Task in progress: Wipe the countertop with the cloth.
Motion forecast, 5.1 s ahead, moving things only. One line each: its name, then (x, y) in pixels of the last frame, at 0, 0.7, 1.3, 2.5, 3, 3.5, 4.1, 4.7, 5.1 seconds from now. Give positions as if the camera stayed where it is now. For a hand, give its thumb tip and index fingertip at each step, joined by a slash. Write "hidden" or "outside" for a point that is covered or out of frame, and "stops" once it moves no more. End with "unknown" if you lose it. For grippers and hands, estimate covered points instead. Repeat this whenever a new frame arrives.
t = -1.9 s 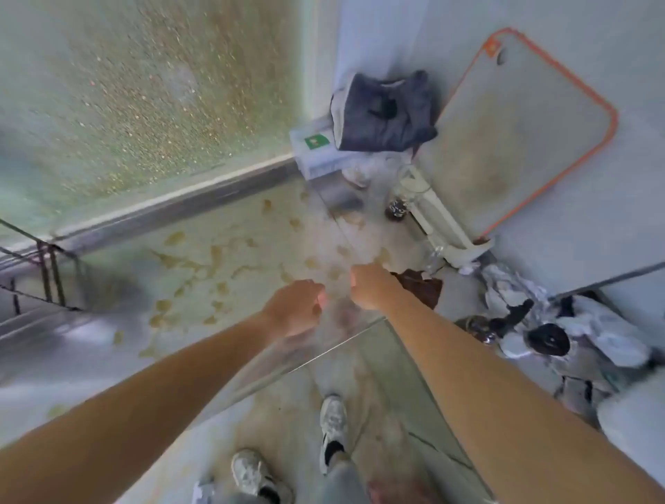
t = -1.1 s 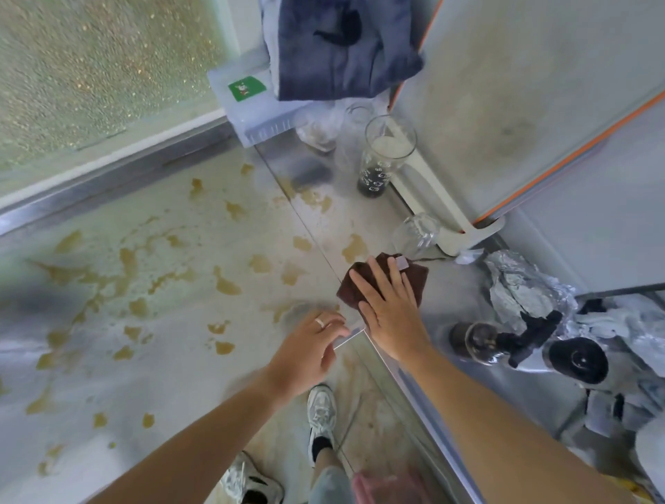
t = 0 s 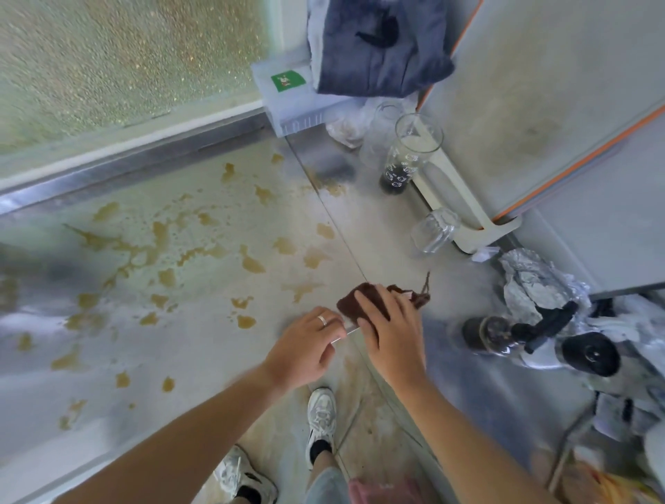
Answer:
dark brown cloth: (378, 301) (366, 212) (327, 159) (348, 255) (302, 174) (292, 162) (305, 261) (243, 166) (240, 190)
left hand: (326, 341)/(342, 338) (349, 321)/(361, 311) (353, 325)/(362, 306) (318, 323)/(330, 306) (327, 327)/(336, 314) (278, 311)/(270, 287) (208, 291)/(212, 280) (213, 294)/(212, 278) (208, 290)/(212, 279)
right hand: (364, 318)/(362, 295) (340, 219)/(346, 195) (289, 165)/(300, 145) (326, 267)/(327, 235) (277, 179)/(284, 162) (271, 169)/(272, 150) (289, 274)/(292, 248) (227, 176)/(229, 153) (227, 201)/(221, 180)

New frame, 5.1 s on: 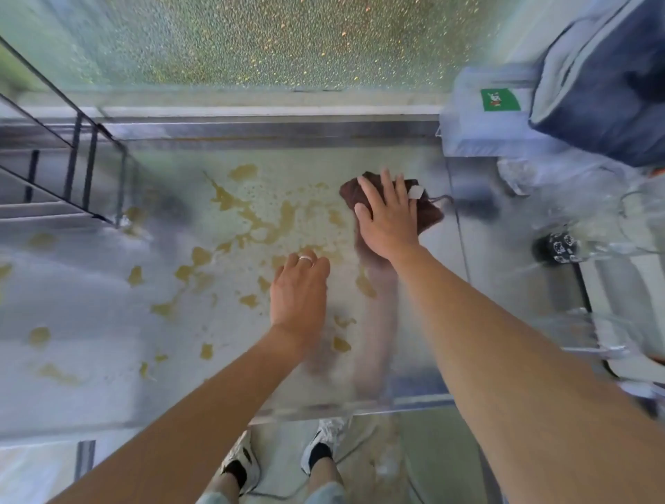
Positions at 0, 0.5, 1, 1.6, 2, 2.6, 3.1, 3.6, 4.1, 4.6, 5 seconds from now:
dark brown cloth: (391, 204) (385, 339) (381, 289) (356, 280) (368, 264) (366, 246) (383, 337) (368, 292) (366, 262) (363, 249) (356, 300)
left hand: (311, 291)/(321, 282) (304, 302)/(321, 298) (309, 293)/(324, 292) (310, 291)/(326, 284) (314, 288)/(325, 283) (308, 295)/(322, 291) (305, 297)/(321, 292) (302, 305)/(318, 299) (304, 303)/(324, 291) (301, 308)/(321, 291) (322, 300)/(324, 285)
right hand: (362, 204)/(363, 178) (353, 348)/(360, 311) (399, 253)/(426, 249) (359, 273)/(368, 267) (352, 264)/(360, 236) (354, 249)/(353, 217) (378, 340)/(394, 308) (357, 298)/(370, 263) (347, 260)/(360, 227) (349, 251)/(357, 218) (340, 308)/(342, 271)

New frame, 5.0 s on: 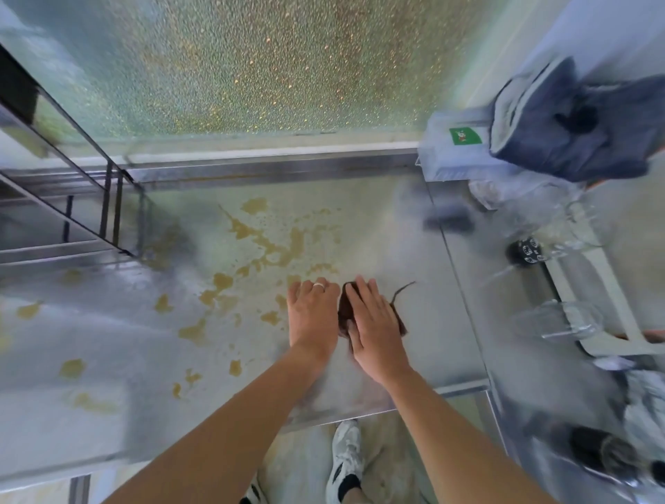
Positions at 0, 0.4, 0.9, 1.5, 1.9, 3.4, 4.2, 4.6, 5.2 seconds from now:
dark brown cloth: (366, 310) (361, 228) (379, 210) (379, 193) (378, 185) (366, 188) (339, 185) (310, 201) (330, 195)
left hand: (337, 311)/(337, 298) (331, 299)/(337, 293) (330, 296)/(339, 289) (330, 314)/(339, 305) (333, 315)/(340, 302) (331, 323)/(340, 309) (320, 303)/(323, 279) (297, 277)/(294, 263) (240, 263)/(235, 259)
right hand: (352, 318)/(351, 285) (348, 230)/(351, 202) (371, 219)/(369, 200) (366, 194)/(367, 177) (372, 191)/(378, 167) (367, 192)/(364, 172) (346, 190)/(336, 174) (313, 210)/(301, 188) (322, 198)/(323, 176)

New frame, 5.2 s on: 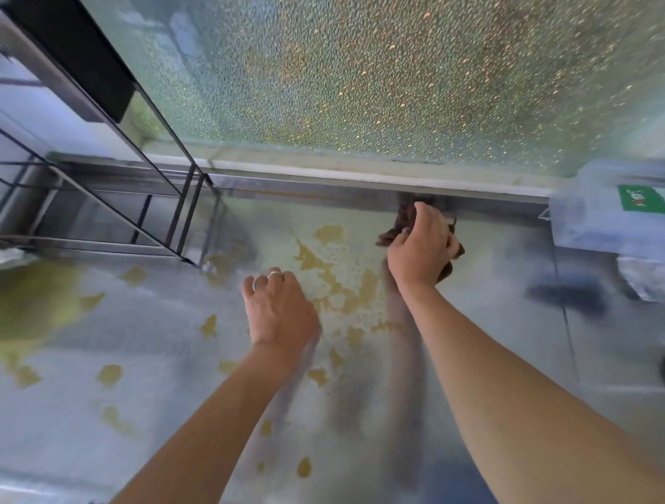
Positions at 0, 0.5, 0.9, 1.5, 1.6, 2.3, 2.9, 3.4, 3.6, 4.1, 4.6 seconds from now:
dark brown cloth: (418, 237) (426, 233) (379, 216) (370, 225) (366, 225) (354, 225) (369, 213) (322, 222) (379, 228) (435, 234) (452, 236)
left hand: (299, 300)/(294, 292) (291, 287)/(290, 286) (291, 298)/(291, 301) (293, 290)/(293, 293) (294, 290)/(294, 292) (297, 290)/(295, 290) (284, 293)/(286, 291) (287, 297)/(287, 292) (287, 285)/(288, 287) stops
right hand: (408, 239)/(415, 213) (435, 246)/(430, 219) (384, 218)/(375, 203) (373, 219)/(373, 205) (367, 221)/(367, 207) (355, 218)/(356, 204) (371, 223)/(370, 204) (327, 211)/(325, 198) (385, 217)/(385, 201) (445, 228)/(452, 218) (456, 232)/(465, 221)

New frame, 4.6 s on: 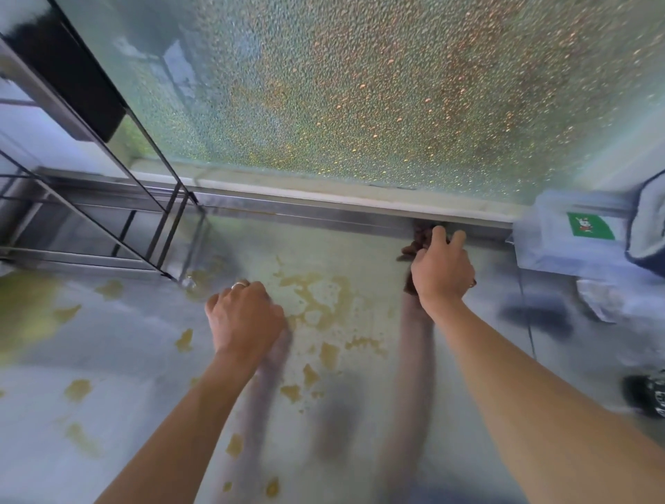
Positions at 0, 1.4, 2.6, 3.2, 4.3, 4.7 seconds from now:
dark brown cloth: (427, 257) (315, 239) (251, 234) (371, 252) (363, 298) (341, 284)
left hand: (266, 302)/(266, 305) (250, 278)/(258, 289) (249, 290)/(259, 298) (257, 310)/(267, 307) stops
right hand: (431, 253)/(439, 243) (316, 233)/(311, 218) (255, 240)/(252, 219) (374, 238)/(374, 226) (374, 289)/(376, 276) (340, 287)/(343, 272)

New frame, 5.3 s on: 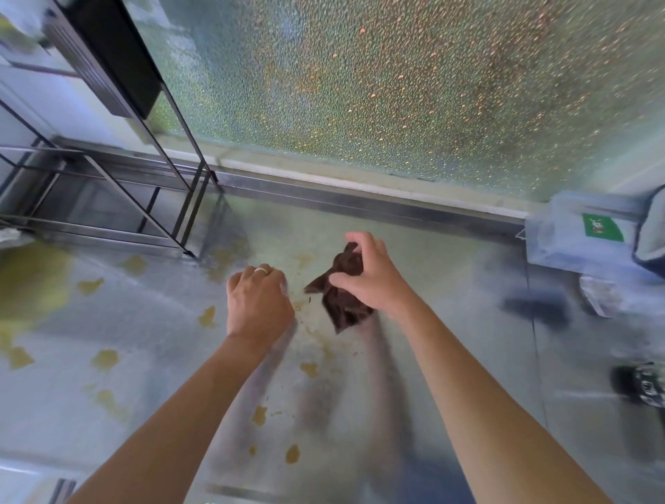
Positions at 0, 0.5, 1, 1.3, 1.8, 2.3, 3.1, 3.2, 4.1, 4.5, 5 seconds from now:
dark brown cloth: (345, 289) (350, 263) (290, 213) (251, 199) (264, 201) (348, 212) (293, 207) (316, 208) (448, 233) (499, 243) (484, 244)
left hand: (274, 295)/(284, 288) (274, 292)/(285, 287) (271, 303)/(278, 293) (270, 301)/(280, 296) (267, 287)/(271, 289) (270, 269)/(279, 273) (273, 285)/(284, 285) (276, 283)/(284, 283) (407, 282)/(406, 270) (420, 293)/(421, 288) (415, 286)/(418, 282)
right hand: (335, 272)/(343, 243) (322, 264)/(351, 247) (276, 223)/(271, 207) (230, 211)/(231, 193) (263, 212)/(256, 198) (344, 225)/(344, 210) (287, 214)/(286, 207) (314, 217)/(312, 209) (441, 239)/(442, 228) (482, 249)/(487, 244) (474, 250)/(483, 235)

